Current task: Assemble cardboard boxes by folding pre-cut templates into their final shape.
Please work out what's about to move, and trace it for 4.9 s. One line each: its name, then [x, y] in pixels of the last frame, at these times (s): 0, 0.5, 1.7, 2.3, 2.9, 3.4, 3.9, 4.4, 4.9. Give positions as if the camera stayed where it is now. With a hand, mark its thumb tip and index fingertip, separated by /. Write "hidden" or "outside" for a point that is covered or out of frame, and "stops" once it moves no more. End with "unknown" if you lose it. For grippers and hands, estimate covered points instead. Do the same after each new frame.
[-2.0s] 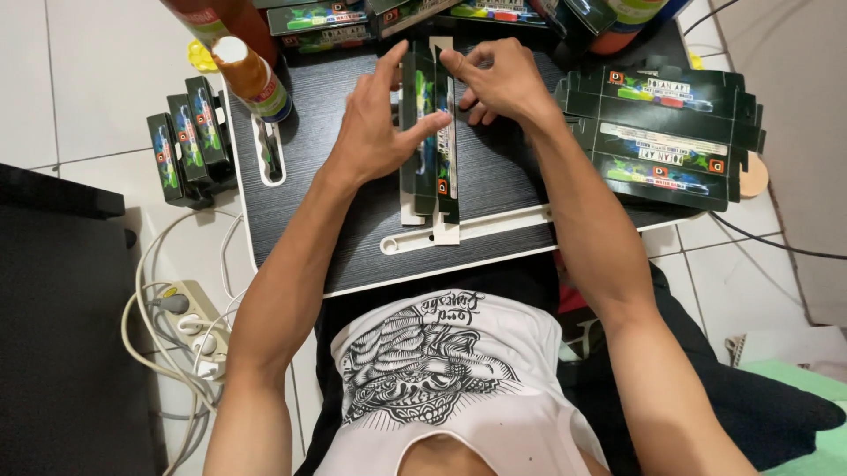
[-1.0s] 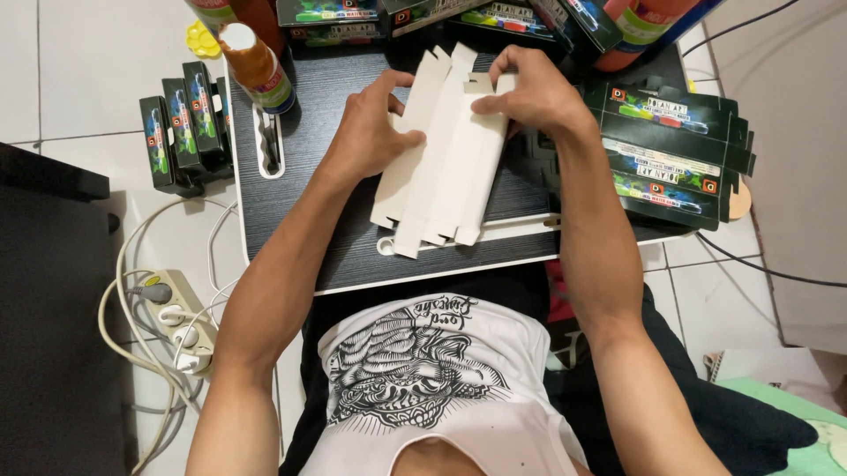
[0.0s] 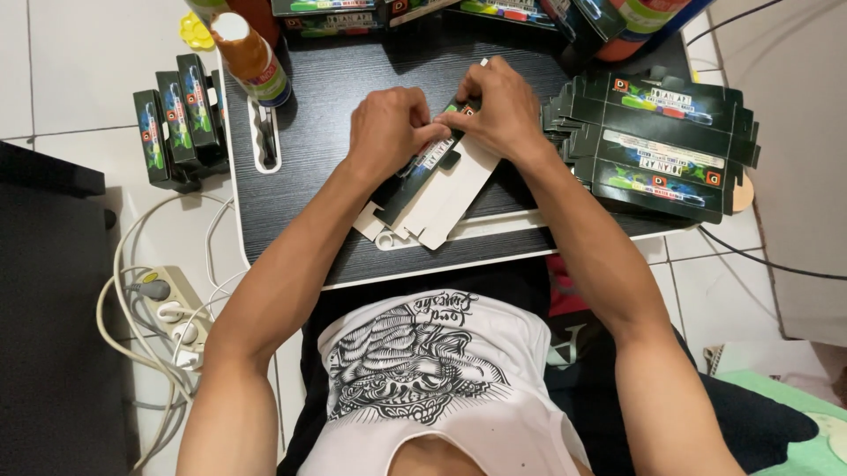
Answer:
black printed cardboard box template: [438, 165] [440, 163] [450, 158] [453, 153] [450, 152] [442, 145] [422, 125] [418, 133] [419, 134]
left hand: [450, 132]/[422, 127] [428, 167]/[388, 125] [438, 163]/[397, 121] [419, 206]/[393, 129] [455, 163]/[437, 102] [424, 121]/[421, 120] [387, 82]/[398, 75] [400, 89]/[400, 84] [416, 103]/[402, 81]
right hand: [439, 118]/[465, 103] [441, 110]/[480, 98] [421, 125]/[464, 91] [448, 80]/[485, 84] [456, 69]/[485, 81] [465, 55]/[479, 59] [432, 100]/[439, 78] [431, 101]/[437, 88] [435, 100]/[442, 88]

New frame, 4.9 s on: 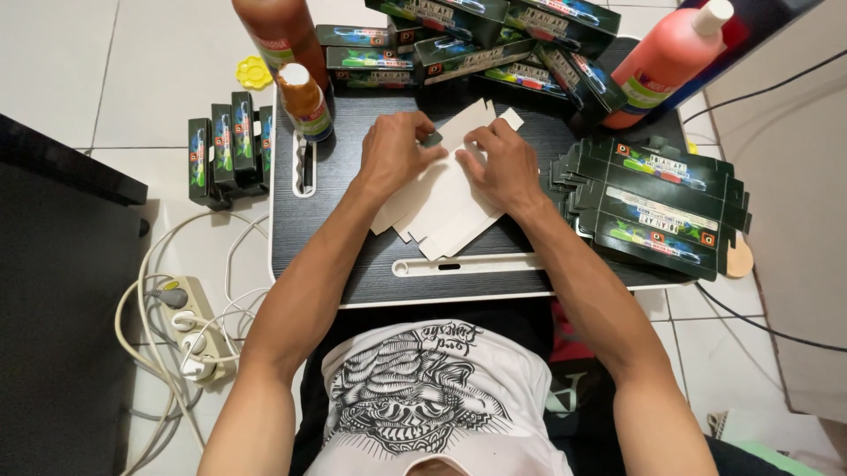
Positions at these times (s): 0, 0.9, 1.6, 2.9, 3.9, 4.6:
black printed cardboard box template: [443, 180] [496, 187] [463, 187] [456, 196] [460, 197] [457, 203]
left hand: [443, 153]/[433, 133] [482, 127]/[471, 102] [447, 132]/[434, 131] [433, 148]/[436, 146] [444, 170]/[432, 171] [455, 144]/[408, 153]
right hand: [460, 152]/[467, 142] [521, 151]/[517, 140] [504, 164]/[521, 166] [475, 143]/[475, 137] [486, 161]/[472, 145] [470, 134]/[498, 147]

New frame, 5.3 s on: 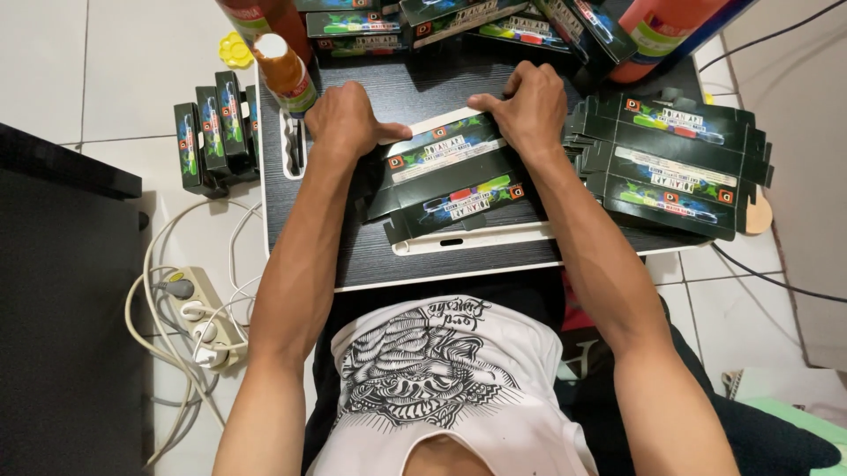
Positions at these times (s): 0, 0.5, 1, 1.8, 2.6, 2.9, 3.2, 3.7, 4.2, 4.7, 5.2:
left hand: [414, 134]/[360, 127] [425, 128]/[391, 129] [423, 124]/[420, 106] [461, 131]/[410, 149] [411, 150]/[361, 128] [403, 154]/[355, 134] [446, 122]/[404, 121] [448, 134]/[398, 127] [413, 154]/[362, 132] [450, 158]/[439, 146] [446, 156]/[411, 136]
right hand: [468, 99]/[512, 97] [486, 96]/[506, 89] [464, 130]/[478, 101] [454, 135]/[481, 135] [465, 114]/[504, 108] [477, 105]/[518, 107] [480, 109]/[507, 112] [451, 115]/[493, 111] [480, 101]/[517, 108] [477, 107]/[495, 107] [461, 133]/[483, 115]

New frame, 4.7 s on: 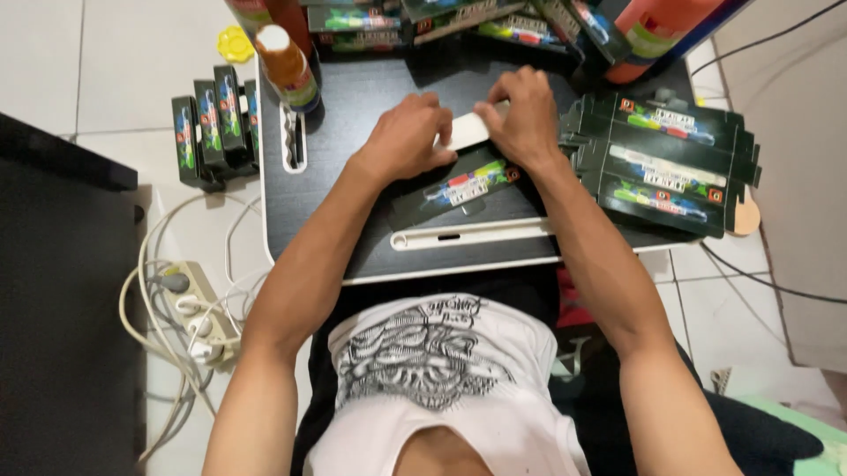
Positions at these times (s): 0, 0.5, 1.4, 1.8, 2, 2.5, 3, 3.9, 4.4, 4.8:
black printed cardboard box template: [457, 164] [453, 165] [449, 158] [452, 139] [453, 149] [449, 151] [439, 176] [448, 174] [463, 160] [465, 151]
left hand: [450, 156]/[440, 144] [446, 154]/[412, 133] [425, 123]/[415, 114] [396, 123]/[417, 113] [419, 155]/[422, 136] [463, 162]/[430, 147] [447, 149]/[427, 140] [414, 181]/[382, 152] [488, 214]/[469, 136] [452, 149]/[448, 135]
right hand: [478, 106]/[496, 106] [462, 131]/[484, 113] [466, 137]/[486, 95] [505, 110]/[484, 104] [483, 134]/[481, 129] [458, 135]/[458, 126] [449, 137]/[456, 130] [478, 117]/[507, 113] [477, 99]/[509, 112] [531, 57]/[518, 85]

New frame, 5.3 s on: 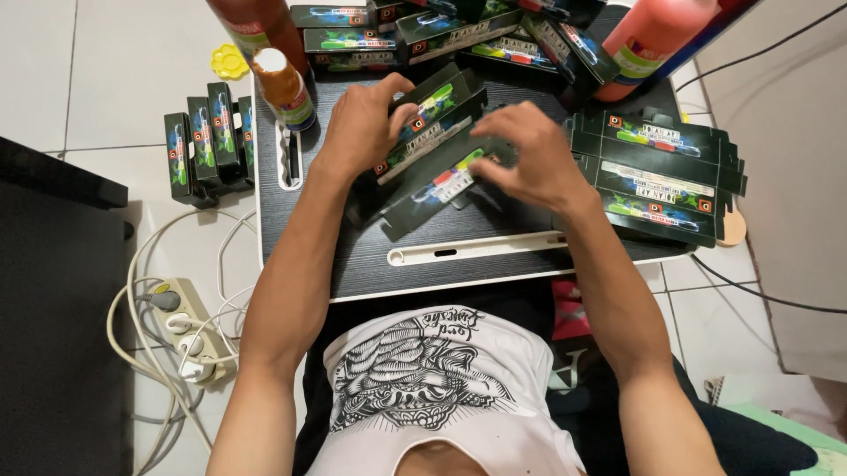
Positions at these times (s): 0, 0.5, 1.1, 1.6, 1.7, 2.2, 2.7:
black printed cardboard box template: [431, 152] [432, 157] [421, 134] [420, 150] [420, 150] [428, 153] [431, 158]
left hand: [414, 107]/[407, 90] [418, 124]/[403, 92] [478, 160]/[456, 139] [454, 174]/[445, 155] [452, 176]/[441, 151] [445, 187]/[413, 148] [414, 219]/[394, 159]
right hand: [468, 166]/[473, 136] [478, 174]/[461, 166] [481, 167]/[470, 157] [450, 162]/[464, 139] [449, 160]/[469, 119] [457, 165]/[483, 115] [472, 143]/[502, 106]

